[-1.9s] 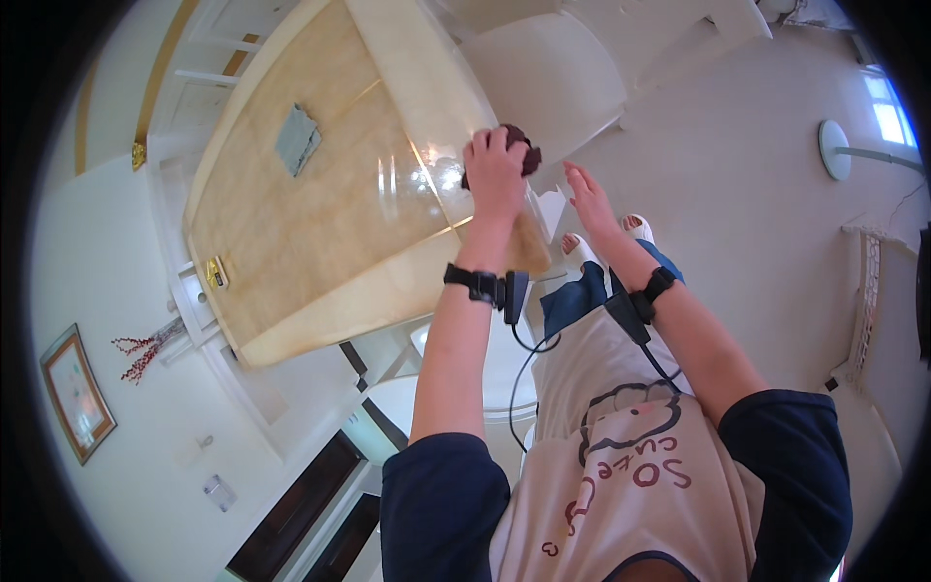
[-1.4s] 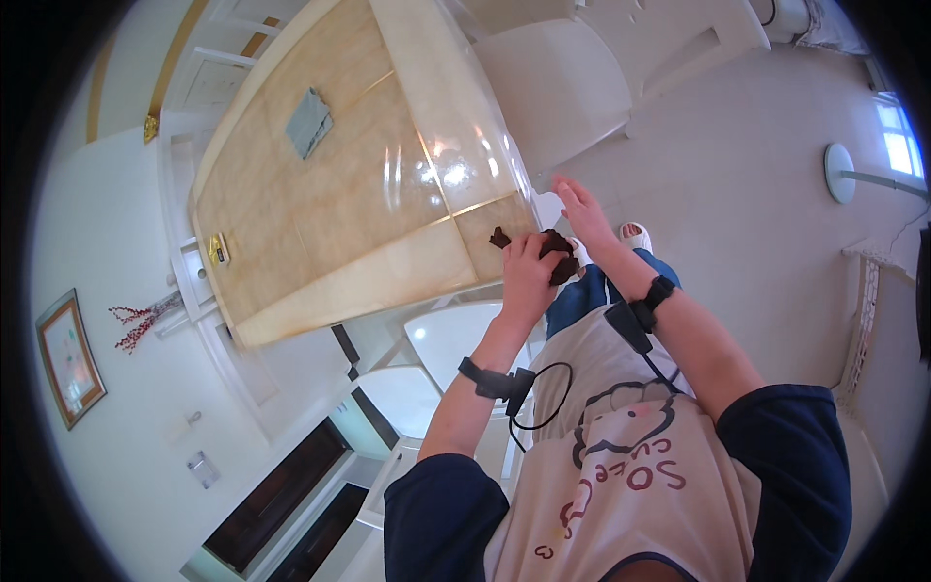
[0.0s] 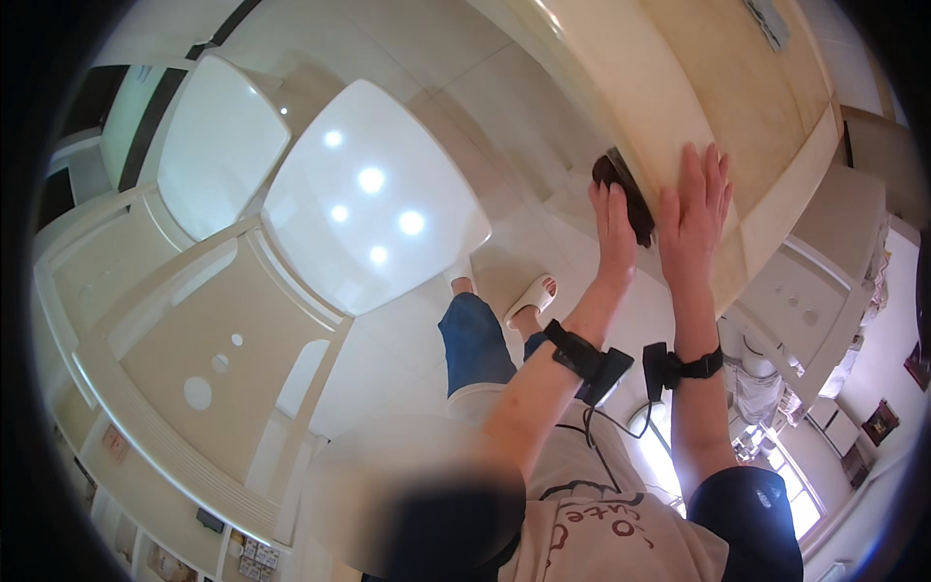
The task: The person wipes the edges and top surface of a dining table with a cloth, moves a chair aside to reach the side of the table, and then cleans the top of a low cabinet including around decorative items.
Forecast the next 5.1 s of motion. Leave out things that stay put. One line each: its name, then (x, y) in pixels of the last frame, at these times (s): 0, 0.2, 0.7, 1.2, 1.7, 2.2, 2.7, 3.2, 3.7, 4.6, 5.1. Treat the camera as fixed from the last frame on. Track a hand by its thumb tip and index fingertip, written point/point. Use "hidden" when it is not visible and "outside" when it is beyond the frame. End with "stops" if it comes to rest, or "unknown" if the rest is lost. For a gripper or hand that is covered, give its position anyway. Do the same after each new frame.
dark brown cloth: (626, 194) (567, 91) (549, 70) (633, 228) (627, 256) (622, 257) (590, 230) (552, 212) (550, 207) (672, 273) (675, 283)
left hand: (608, 182)/(609, 166) (552, 84)/(543, 81) (557, 70)/(539, 48) (646, 251)/(647, 221) (634, 244)/(635, 239) (633, 273)/(617, 231) (594, 239)/(587, 216) (565, 223)/(560, 207) (556, 221)/(550, 203) (656, 289)/(648, 267) (665, 335)/(680, 298)

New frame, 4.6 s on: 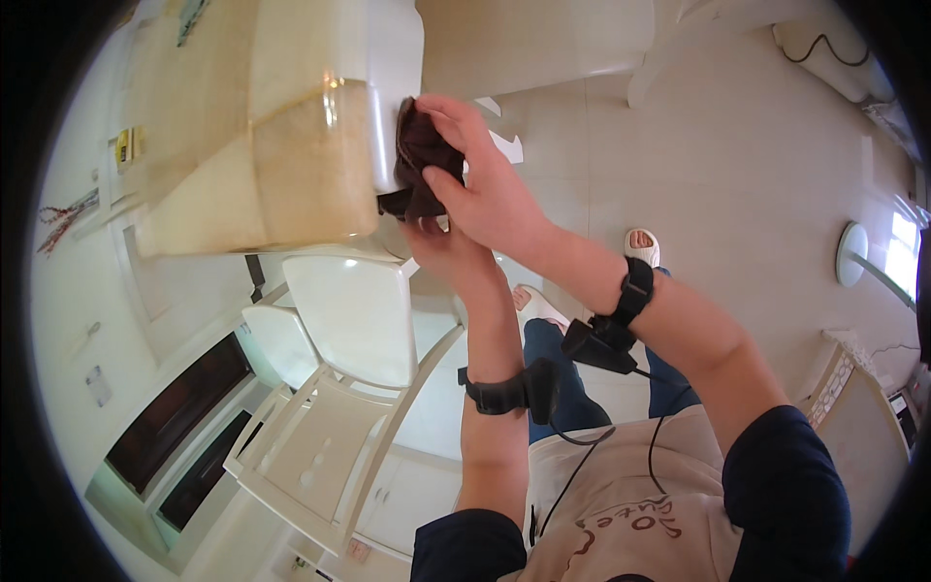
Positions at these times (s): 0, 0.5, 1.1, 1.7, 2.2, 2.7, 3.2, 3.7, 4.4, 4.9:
dark brown cloth: (422, 160) (424, 169) (423, 12) (414, 30) outside outside outside hidden outside (413, 26)
left hand: (456, 185)/(424, 179) (469, 243)/(419, 186) (339, 79)/(355, 51) outside outside outside outside outside outside outside
right hand: (437, 170)/(429, 107) (417, 190)/(447, 139) (390, 52)/(428, 4) (384, 65)/(432, 8) outside outside outside unknown

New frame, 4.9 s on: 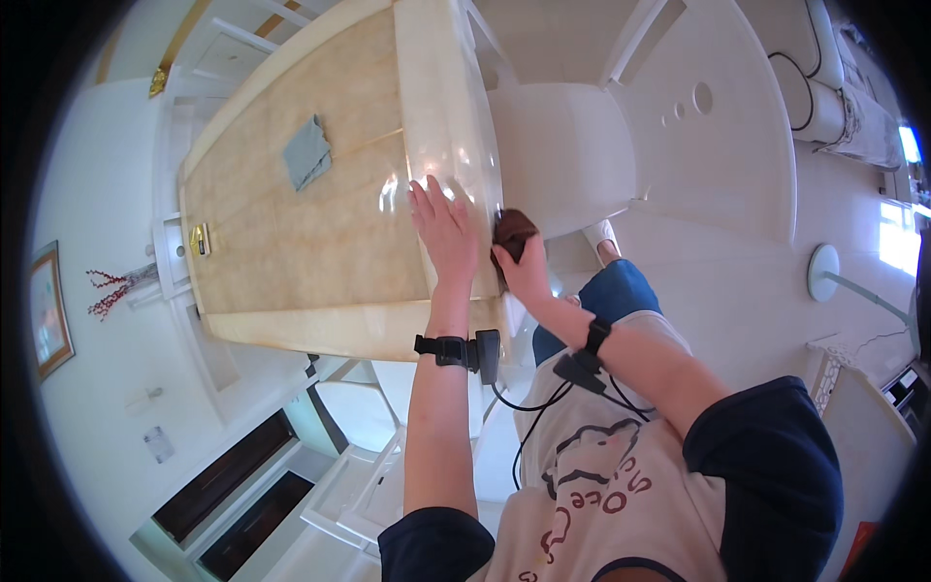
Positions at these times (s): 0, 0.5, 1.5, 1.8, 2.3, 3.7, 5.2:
dark brown cloth: (511, 236) (490, 123) outside (467, 10) (439, 111) (410, 186) (864, 82)
left hand: (459, 196)/(429, 174) (453, 170)/(427, 153) (448, 105)/(425, 93) (444, 103)/(421, 92) (397, 228)/(375, 217) (399, 242)/(374, 233) (869, 85)/(835, 41)
right hand: (492, 244)/(516, 226) (478, 135)/(502, 118) (463, 7)/outside (458, 11)/outside (464, 120)/(443, 112) (439, 199)/(418, 195) unknown

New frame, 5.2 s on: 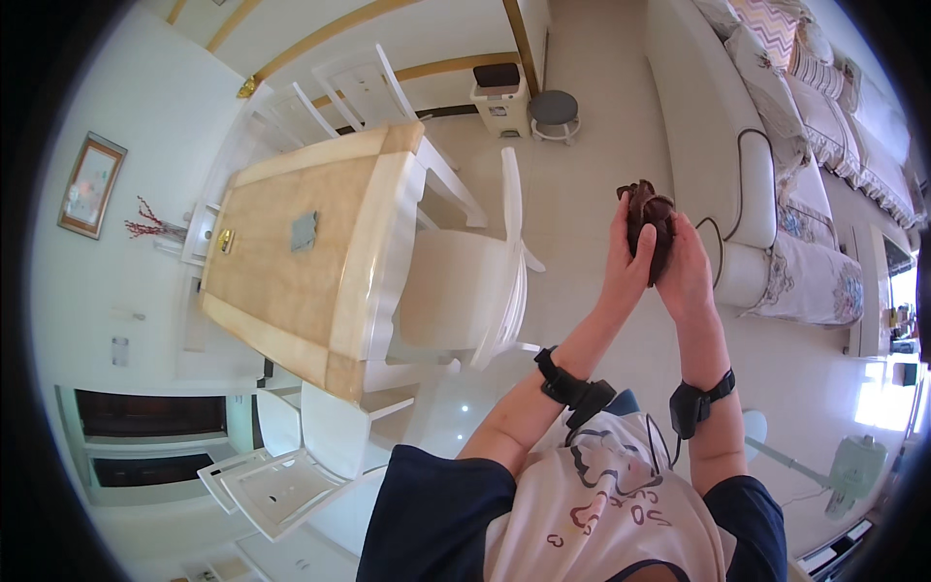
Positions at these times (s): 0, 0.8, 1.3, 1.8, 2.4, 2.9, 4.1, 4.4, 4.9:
dark brown cloth: (649, 226) (553, 55) (412, 126) (381, 213) (372, 212) (422, 175) (391, 307) (382, 311) (390, 236)
left hand: (647, 226)/(625, 192) (552, 51)/(543, 51) (413, 116)/(404, 126) (387, 205)/(372, 207) (389, 206)/(374, 203) (429, 167)/(423, 179) (390, 301)/(393, 320) (380, 301)/(381, 319) (391, 229)/(390, 244)
right hand: (679, 215)/(651, 202) (570, 34)/(551, 43) (456, 62)/(450, 72) (403, 106)/(402, 114) (382, 151)/(367, 153) (384, 149)/(366, 150) (373, 225)/(357, 241) (373, 224)/(357, 239) (365, 212)/(351, 225)

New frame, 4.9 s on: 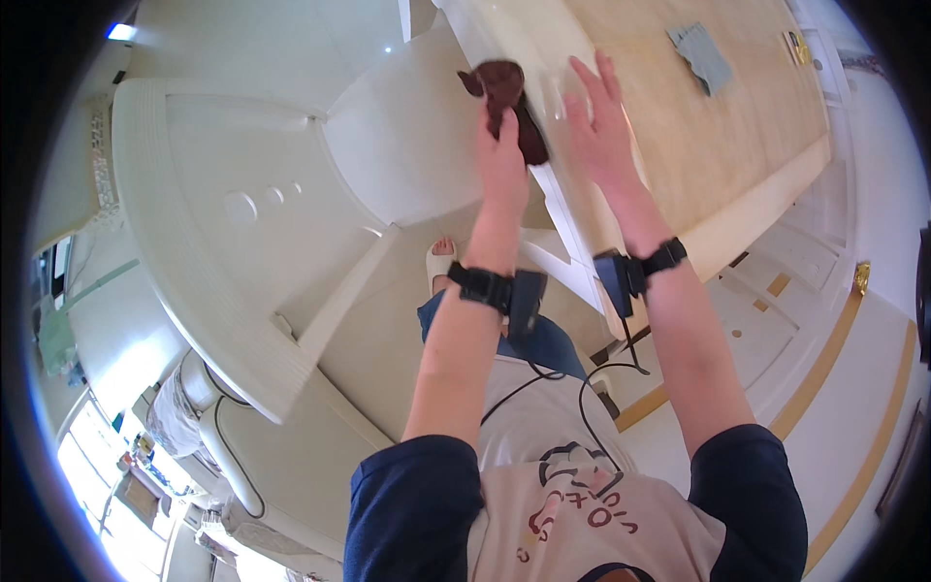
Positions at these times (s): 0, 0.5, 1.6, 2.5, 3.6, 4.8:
dark brown cloth: (506, 102) (561, 261) (547, 230) (526, 237) (595, 324) (518, 226)
left hand: (508, 110)/(501, 92) (573, 280)/(559, 261) (556, 243)/(546, 228) (531, 241)/(527, 232) (578, 351)/(586, 321) (533, 265)/(533, 236)
right hand: (567, 102)/(576, 65) (633, 293)/(644, 264) (679, 331)/(701, 308) (588, 260)/(580, 245) (600, 339)/(597, 317) (524, 226)/(527, 220)

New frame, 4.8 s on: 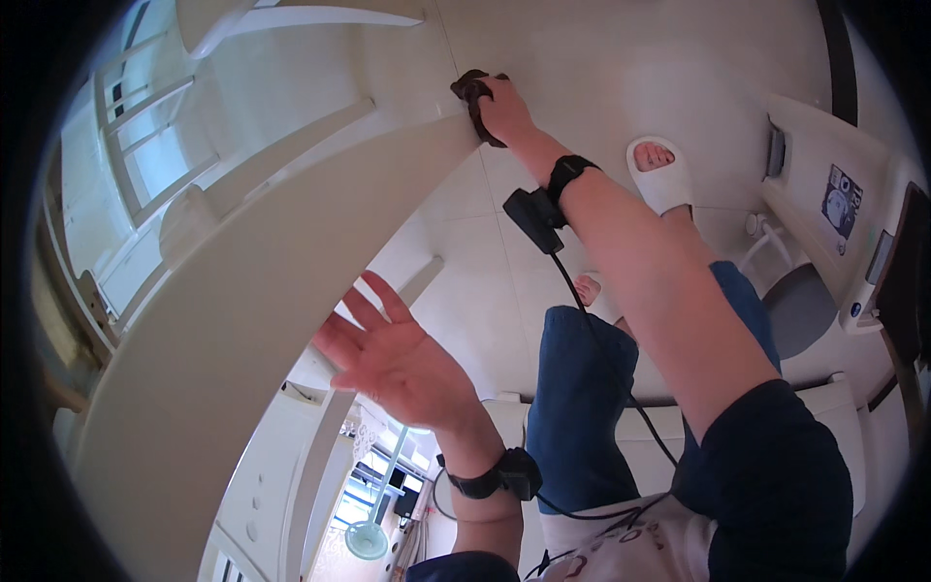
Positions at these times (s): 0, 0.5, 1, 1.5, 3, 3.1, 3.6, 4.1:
dark brown cloth: (477, 102) (162, 375) hidden hidden hidden hidden hidden hidden
left hand: (326, 382)/(295, 294) (252, 505)/(242, 439) unknown
right hand: (479, 92)/(474, 77) (230, 416)/(126, 356) unknown

